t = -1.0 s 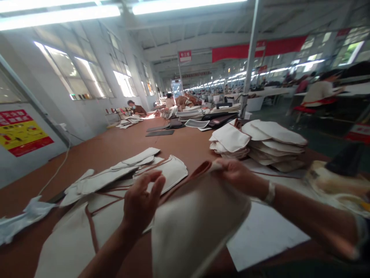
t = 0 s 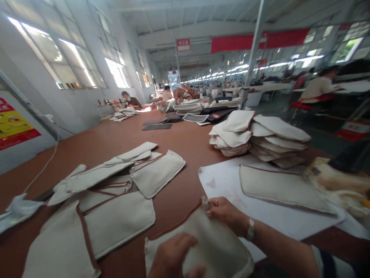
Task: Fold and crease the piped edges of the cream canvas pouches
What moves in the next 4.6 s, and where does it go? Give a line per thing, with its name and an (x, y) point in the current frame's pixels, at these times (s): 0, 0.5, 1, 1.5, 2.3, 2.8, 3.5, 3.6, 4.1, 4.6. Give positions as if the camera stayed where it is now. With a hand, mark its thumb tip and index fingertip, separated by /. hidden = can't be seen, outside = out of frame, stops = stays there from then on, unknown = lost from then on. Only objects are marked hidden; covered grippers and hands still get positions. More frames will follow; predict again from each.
cream canvas pouch with brown piping: (203, 243) outside hidden hidden hidden hidden hidden hidden hidden hidden
left hand: (193, 249)/(196, 239) (205, 232)/(202, 239) outside outside outside outside outside outside unknown
right hand: (204, 212)/(204, 214) (214, 241)/(205, 237) outside/(226, 276) outside outside outside outside unknown

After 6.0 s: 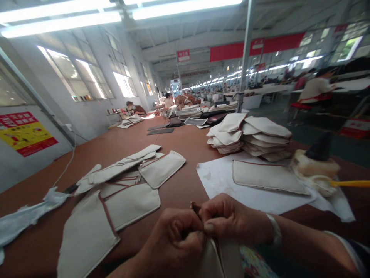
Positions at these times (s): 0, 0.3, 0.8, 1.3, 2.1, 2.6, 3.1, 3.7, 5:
cream canvas pouch with brown piping: (215, 251) (221, 233) (189, 243) (206, 238) (208, 246) (207, 248) (211, 248) (212, 253) (214, 255)
left hand: (202, 234)/(198, 245) (175, 244)/(176, 243) (188, 204)/(175, 222) (206, 230)/(206, 229) (214, 229)/(209, 231) (212, 234)/(211, 237) (214, 238)/(212, 242) (214, 236)/(209, 242) (210, 224)/(214, 243)
right hand: (207, 232)/(216, 233) (219, 178)/(227, 185) (193, 225)/(199, 216) (213, 217)/(203, 208) (216, 225)/(215, 227) (219, 229)/(218, 236) (221, 226)/(220, 228) (218, 234)/(216, 234) (226, 239)/(233, 243)

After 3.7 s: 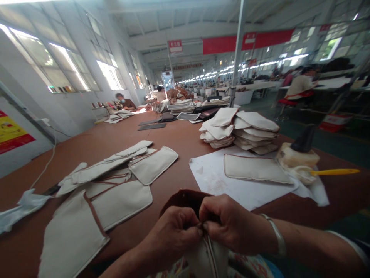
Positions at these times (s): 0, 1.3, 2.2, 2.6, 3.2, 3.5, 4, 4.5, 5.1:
cream canvas pouch with brown piping: (203, 246) (205, 247) (203, 120) (224, 115) stops
cream canvas pouch with brown piping: (154, 164) (154, 164) (154, 164) (153, 162) (180, 205) (178, 214) (186, 236) (189, 238) (195, 236)
left hand: (204, 231)/(199, 237) (200, 220)/(204, 238) (141, 149)/(136, 145) (168, 166)/(166, 163) (175, 182)/(176, 178) (181, 180)/(178, 188) (195, 221)/(190, 221) (197, 224)/(192, 223) (191, 212)/(190, 219)
right hand: (209, 228)/(206, 228) (216, 234)/(223, 237) (221, 107)/(218, 109) (200, 157)/(202, 159) (190, 195)/(189, 196) (195, 217)/(188, 214) (191, 197)/(190, 208) (198, 210)/(201, 214) (195, 212)/(198, 209)

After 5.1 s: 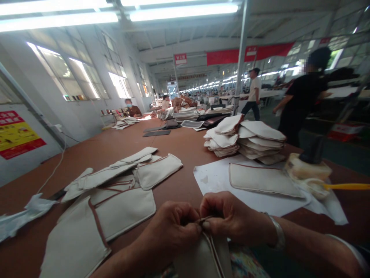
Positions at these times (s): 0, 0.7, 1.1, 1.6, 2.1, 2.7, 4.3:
cream canvas pouch with brown piping: (203, 253) (208, 265) (220, 263) (222, 269) (214, 263) (177, 257) (209, 249)
left hand: (200, 227)/(198, 234) (211, 243)/(201, 252) (208, 254)/(200, 262) (213, 254)/(198, 264) (208, 244)/(192, 256) (202, 218)/(187, 229) (213, 237)/(204, 247)

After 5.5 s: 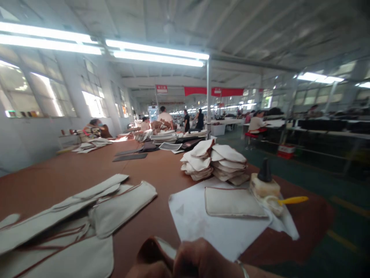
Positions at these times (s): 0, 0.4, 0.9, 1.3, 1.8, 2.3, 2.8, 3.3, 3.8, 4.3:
cream canvas pouch with brown piping: (162, 255) (167, 269) outside outside outside outside outside outside outside outside

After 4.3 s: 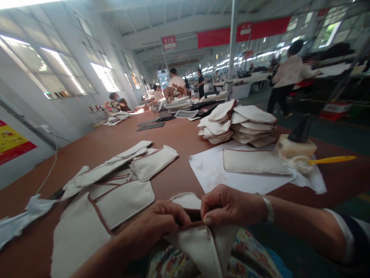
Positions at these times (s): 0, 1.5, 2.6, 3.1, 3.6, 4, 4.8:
cream canvas pouch with brown piping: (202, 241) (189, 236) (191, 240) (221, 206) (212, 180) (211, 112) (215, 123)
cream canvas pouch with brown piping: (155, 162) (155, 162) (155, 162) (155, 162) (155, 162) (153, 159) (183, 186)
left hand: (179, 234)/(194, 233) (198, 231)/(202, 235) (190, 224)/(186, 237) (213, 215)/(216, 201) (179, 204)/(179, 211) (161, 167)/(159, 164) (184, 201)/(186, 196)
right hand: (205, 225)/(205, 226) (221, 228)/(216, 233) (206, 212)/(200, 219) (212, 177)/(208, 167) (216, 155)/(214, 147) (221, 106)/(225, 105) (199, 168)/(196, 174)

